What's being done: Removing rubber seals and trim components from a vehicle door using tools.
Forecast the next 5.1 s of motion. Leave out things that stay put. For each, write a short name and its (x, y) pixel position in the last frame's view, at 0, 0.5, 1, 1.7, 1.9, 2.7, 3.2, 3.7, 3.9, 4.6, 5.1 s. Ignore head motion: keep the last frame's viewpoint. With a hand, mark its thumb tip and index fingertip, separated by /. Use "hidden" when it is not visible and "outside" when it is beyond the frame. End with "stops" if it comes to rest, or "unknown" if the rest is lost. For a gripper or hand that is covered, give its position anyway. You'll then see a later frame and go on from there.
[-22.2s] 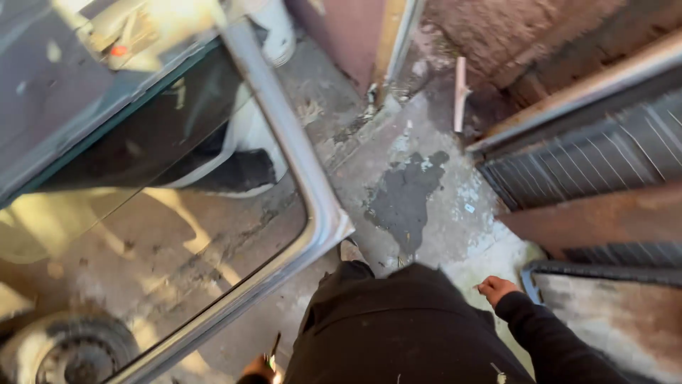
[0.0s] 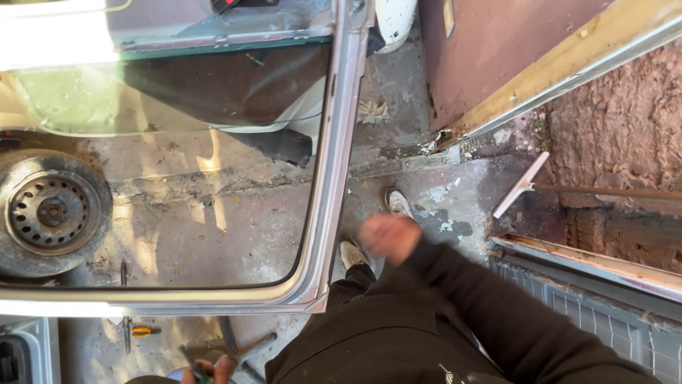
green-handled pliers: hidden (192, 334) (215, 298) (226, 292) (228, 291) (218, 294) stops
small metal blade tool: hidden (388, 175) (347, 183) (352, 192) (349, 212) (398, 196) (368, 165) (442, 193) (424, 195) (350, 199) (352, 196)
right hand: (369, 232)/(378, 237) (392, 166)/(391, 178) (352, 185)/(354, 196) (356, 193)/(356, 202) (349, 213)/(350, 224) (393, 201)/(387, 192) (377, 161)/(372, 173) (431, 190)/(427, 192) (417, 189)/(400, 205) (355, 200)/(354, 209) (356, 193)/(355, 205)

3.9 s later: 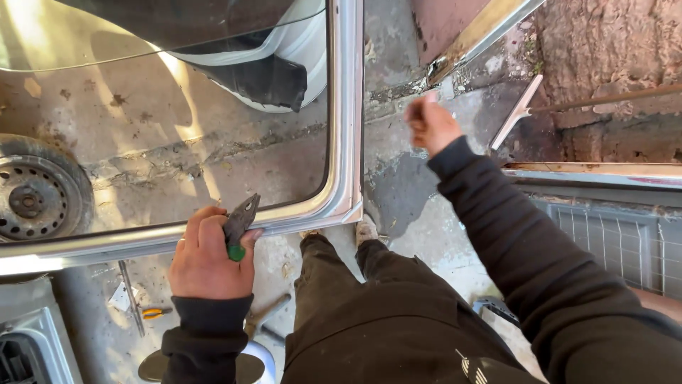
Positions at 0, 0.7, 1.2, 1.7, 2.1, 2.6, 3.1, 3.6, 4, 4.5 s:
small metal blade tool: (435, 102) (360, 109) (362, 105) (363, 84) (360, 110) (360, 149) (360, 179) (387, 195) (396, 161) (489, 188)
right hand: (429, 92)/(411, 114) (366, 109)/(366, 120) (366, 101)/(366, 115) (368, 81)/(366, 95) (366, 108)/(364, 120) (365, 149)/(361, 158) (366, 179)/(366, 189) (385, 192)/(390, 197) (384, 168)/(395, 159) (480, 194)/(490, 197)

